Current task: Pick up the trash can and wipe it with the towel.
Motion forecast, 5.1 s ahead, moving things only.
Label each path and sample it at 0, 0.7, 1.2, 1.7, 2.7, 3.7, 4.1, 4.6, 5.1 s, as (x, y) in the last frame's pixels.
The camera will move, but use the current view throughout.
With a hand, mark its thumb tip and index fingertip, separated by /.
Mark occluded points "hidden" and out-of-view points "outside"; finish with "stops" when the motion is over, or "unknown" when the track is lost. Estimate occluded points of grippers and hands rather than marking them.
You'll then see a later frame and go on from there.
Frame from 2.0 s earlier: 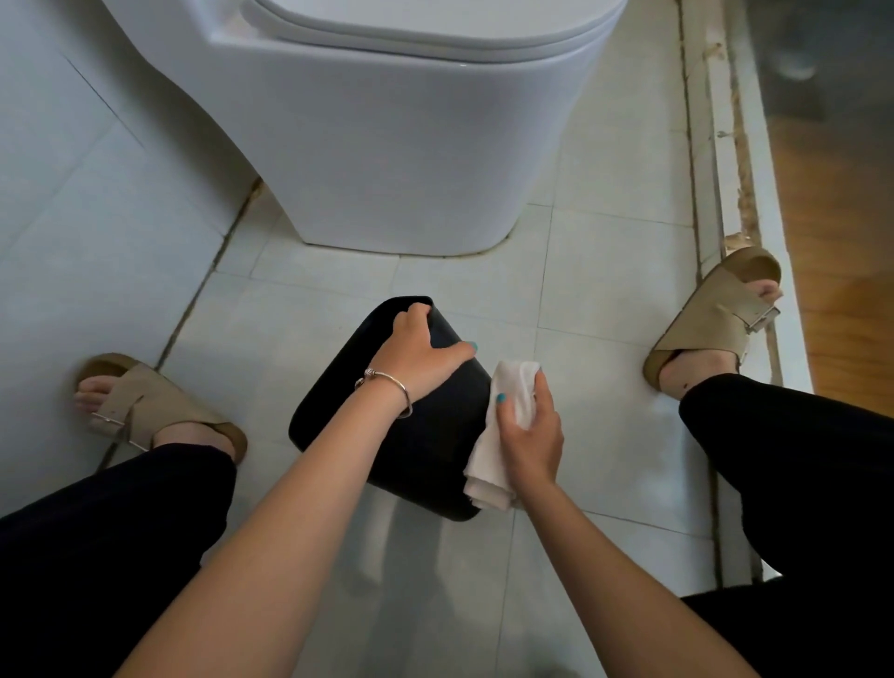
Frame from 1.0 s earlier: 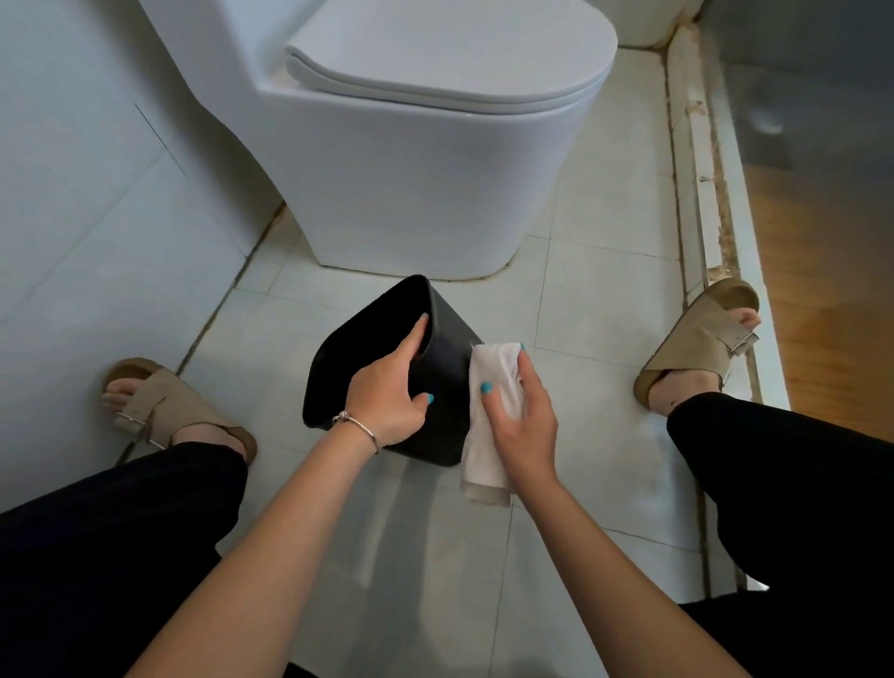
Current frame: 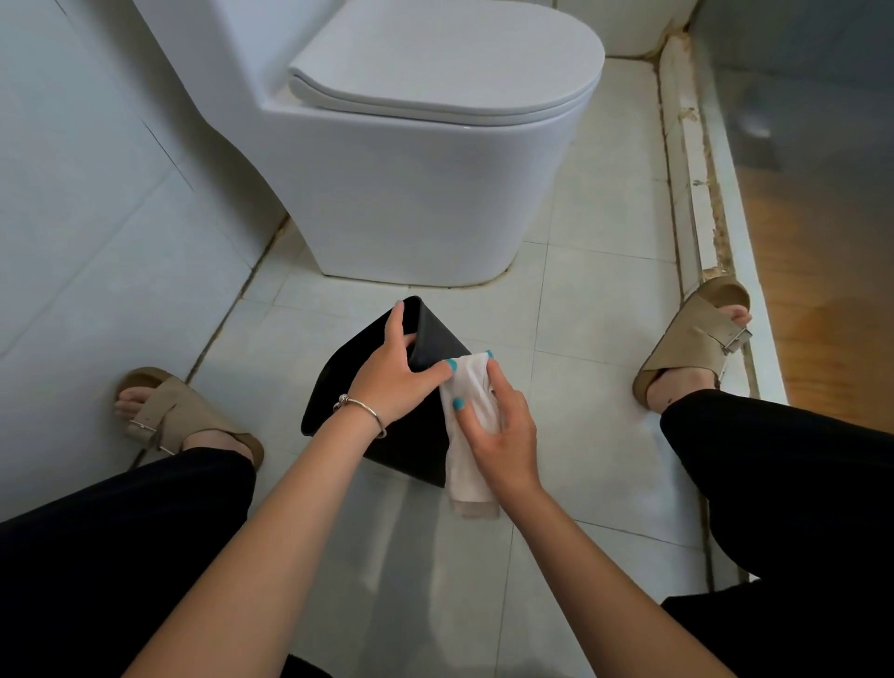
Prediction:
black trash can: (398, 391) (400, 404) (399, 392) (399, 394) (395, 394) (403, 392) (409, 354) (419, 347) (421, 351)
white towel: (471, 431) (455, 442) (503, 428) (507, 439) (486, 400) (539, 397) (553, 399) (556, 398) (571, 396)
left hand: (452, 361)/(403, 299) (409, 358)/(373, 310) (407, 365)/(366, 313) (412, 376)/(375, 323) (412, 386)/(373, 317) (436, 383)/(404, 309) (461, 360)/(456, 285) (486, 378)/(505, 303) (497, 385)/(509, 314)
right hand: (461, 401)/(492, 356) (447, 418)/(471, 372) (501, 394)/(538, 354) (509, 400)/(543, 372) (497, 371)/(522, 349) (543, 374)/(548, 369) (556, 375)/(563, 370) (557, 377)/(562, 369) (571, 374)/(577, 365)

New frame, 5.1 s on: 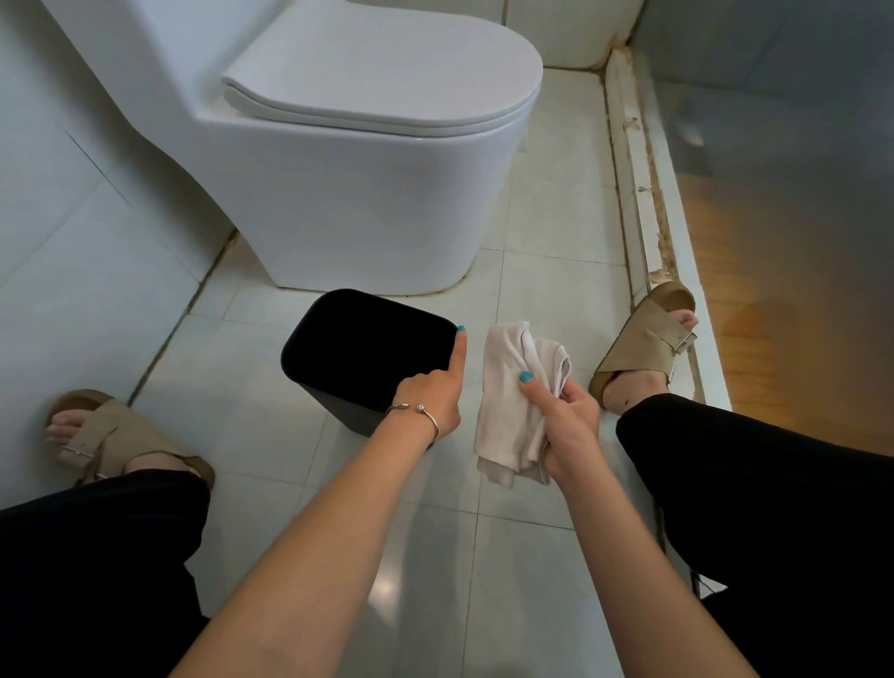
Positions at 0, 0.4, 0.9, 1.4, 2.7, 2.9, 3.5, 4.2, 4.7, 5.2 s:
black trash can: (370, 363) (283, 579) stops
white towel: (520, 403) (494, 385) (463, 403) (470, 374) (436, 351) (426, 349) (408, 359) (442, 382) (449, 497) (475, 487)
left hand: (450, 395)/(458, 323) (464, 345)/(452, 287) (494, 356)/(411, 303) (424, 385)/(409, 300) (397, 309)/(397, 242) (378, 315)/(366, 247) (373, 391)/(329, 263) (410, 369)/(366, 329) (429, 452)/(432, 344) (416, 408)/(447, 337)
right hand: (519, 381)/(525, 372) (493, 362)/(499, 350) (473, 374)/(458, 362) (508, 316)/(489, 324) (500, 328)/(417, 349) (466, 349)/(493, 300) (451, 395)/(457, 251) (492, 425)/(525, 384) (482, 321)/(409, 461) (393, 426)/(323, 440)

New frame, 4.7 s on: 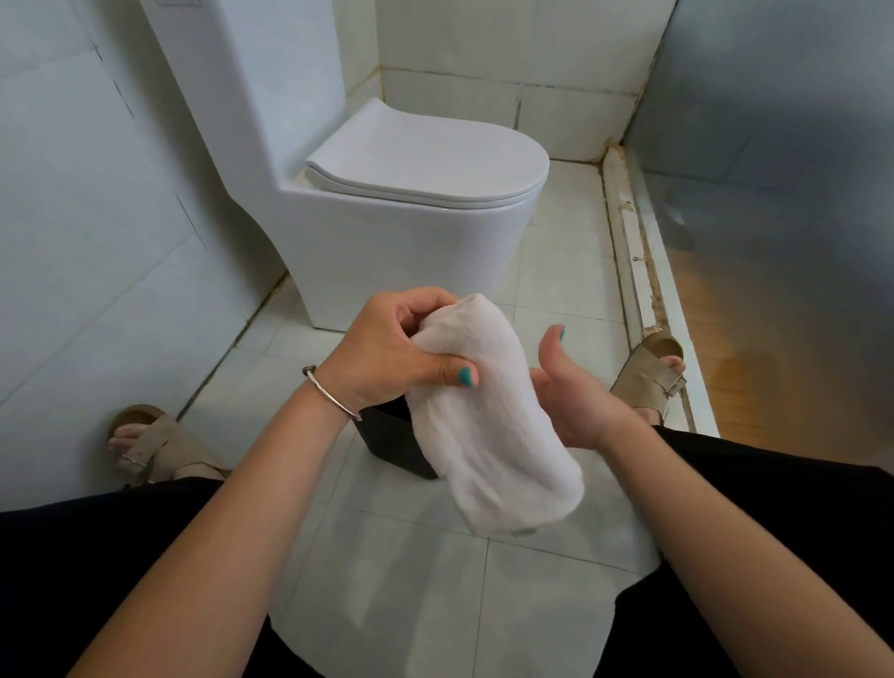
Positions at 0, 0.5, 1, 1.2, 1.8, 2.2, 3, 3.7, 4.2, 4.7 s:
black trash can: (398, 431) (398, 431) (398, 431) (398, 431) (458, 340) (450, 388) (438, 379) (439, 378) (429, 374) (428, 368)
white towel: (490, 418) (501, 438) (539, 392) (544, 398) (552, 414) (540, 423) (512, 450) (498, 452) (500, 450) (484, 446)
left hand: (483, 377)/(480, 327) (461, 382)/(483, 335) (450, 410)/(456, 349) (488, 455)/(475, 379) (474, 406)/(468, 351) (419, 385)/(385, 341) (445, 443)/(399, 383) (442, 459)/(398, 378) (439, 456)/(398, 374) (452, 449)/(407, 370)
right hand: (510, 318)/(458, 411) (453, 377)/(389, 408) (511, 383)/(536, 295) (523, 381)/(556, 313) (533, 398)/(573, 335) (520, 404)/(560, 340) (490, 424)/(523, 394) (495, 428)/(494, 393) (505, 428)/(512, 393) (484, 423)/(493, 384)

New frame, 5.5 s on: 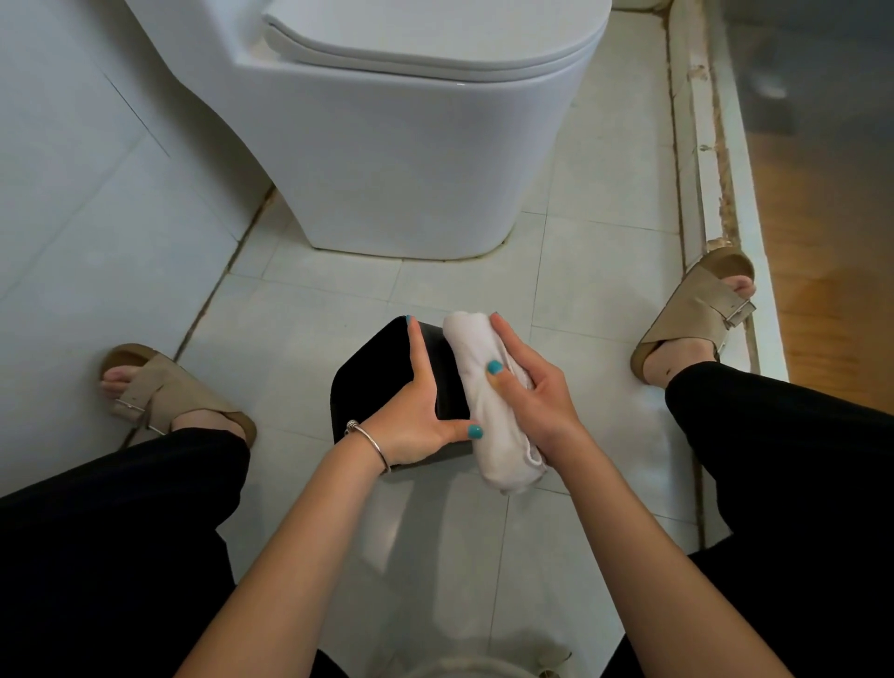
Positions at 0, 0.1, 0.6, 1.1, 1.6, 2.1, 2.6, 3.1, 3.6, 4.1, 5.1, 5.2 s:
black trash can: (416, 390) (418, 389) (418, 386) (420, 388) (422, 388) (423, 379) (425, 383) (429, 382) (430, 378) stops
white towel: (492, 400) (499, 400) (522, 397) (515, 397) (511, 396) (517, 401) (496, 396) (528, 401) (494, 389) (513, 391) (505, 361) (492, 349)
left hand: (479, 424)/(410, 321) (475, 425)/(410, 320) (461, 418)/(404, 313) (463, 410)/(403, 312) (476, 429)/(414, 320) (475, 417)/(433, 306) (474, 420)/(425, 316) (465, 423)/(421, 314) (471, 414)/(433, 306) (468, 414)/(425, 306) (478, 420)/(459, 305) (486, 420)/(461, 307)
right hand: (490, 368)/(494, 323) (499, 366)/(503, 320) (524, 365)/(541, 330) (496, 376)/(533, 330) (486, 371)/(517, 316) (503, 376)/(524, 323) (484, 372)/(502, 315) (519, 378)/(538, 328) (485, 367)/(497, 308) (503, 366)/(520, 313) (493, 330)/(511, 277) (481, 317)/(498, 263)

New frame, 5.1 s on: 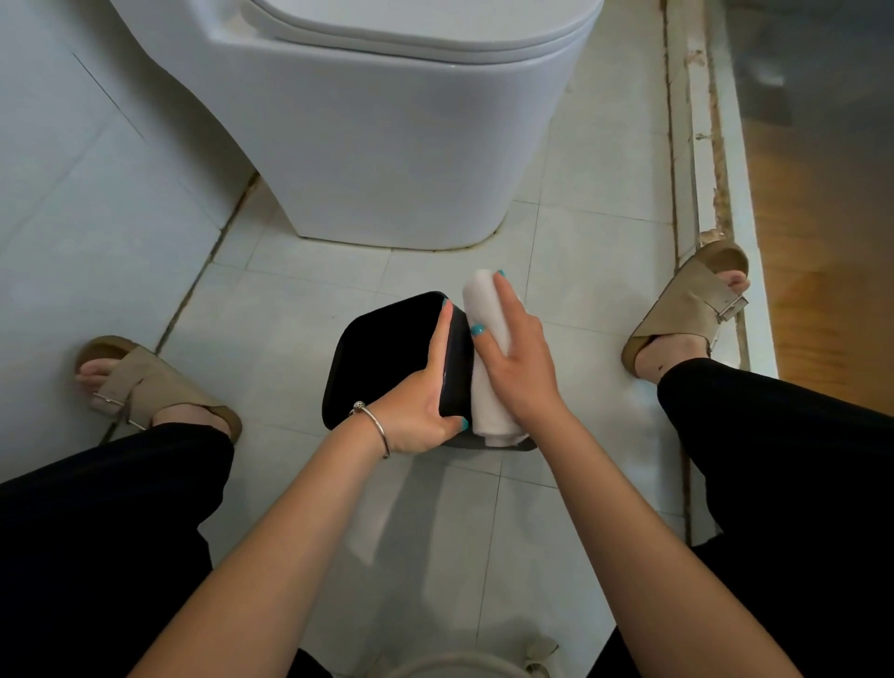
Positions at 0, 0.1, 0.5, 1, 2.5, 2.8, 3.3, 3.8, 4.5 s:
white towel: (493, 358) (480, 346) (535, 374) (482, 328) (524, 326) (537, 308) (529, 311) (514, 320) (469, 334)
left hand: (465, 418)/(446, 300) (473, 418)/(448, 303) (480, 427)/(468, 308) (471, 417)/(452, 299) (499, 409)/(478, 299) (489, 413)/(474, 302) (482, 415)/(467, 303) (479, 412)/(461, 301) (478, 409)/(435, 299)
right hand: (481, 325)/(500, 271) (469, 313)/(487, 256) (533, 339)/(553, 300) (473, 292)/(492, 240) (511, 298)/(552, 251) (526, 283)/(567, 237) (523, 281)/(560, 239) (508, 284)/(544, 240) (457, 297)/(473, 242)

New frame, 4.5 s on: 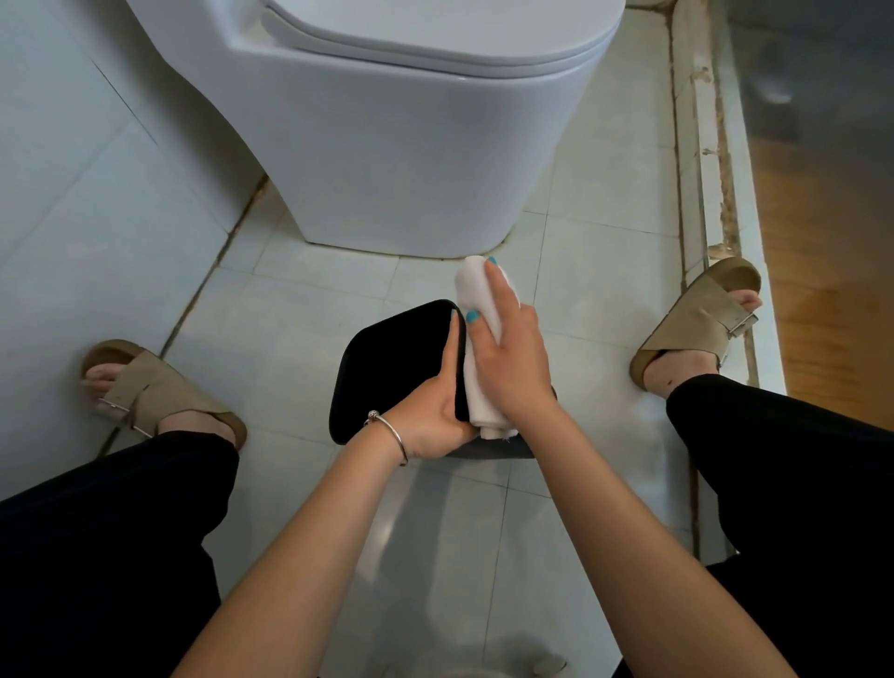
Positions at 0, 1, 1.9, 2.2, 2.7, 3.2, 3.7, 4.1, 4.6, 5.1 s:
black trash can: (425, 379) (414, 387) (430, 379) (431, 382) (433, 384) (422, 386) (414, 383) (426, 380) (405, 382) (414, 385)
white towel: (486, 347) (456, 343) (505, 357) (495, 351) (544, 393) (483, 364) (507, 371) (544, 393) (482, 371) (508, 374)
left hand: (494, 422)/(452, 311) (459, 435)/(432, 322) (487, 419)/(454, 309) (497, 424)/(456, 313) (489, 421)/(462, 312) (489, 416)/(442, 311) (460, 426)/(425, 315) (464, 423)/(435, 313) (448, 426)/(412, 317) (469, 428)/(432, 318)
right hand: (475, 310)/(492, 255) (443, 307)/(451, 252) (498, 317)/(511, 271) (485, 314)/(500, 261) (543, 356)/(561, 322) (473, 336)/(479, 277) (499, 345)/(508, 297) (541, 360)/(554, 325) (469, 342)/(478, 294) (496, 335)/(499, 296)

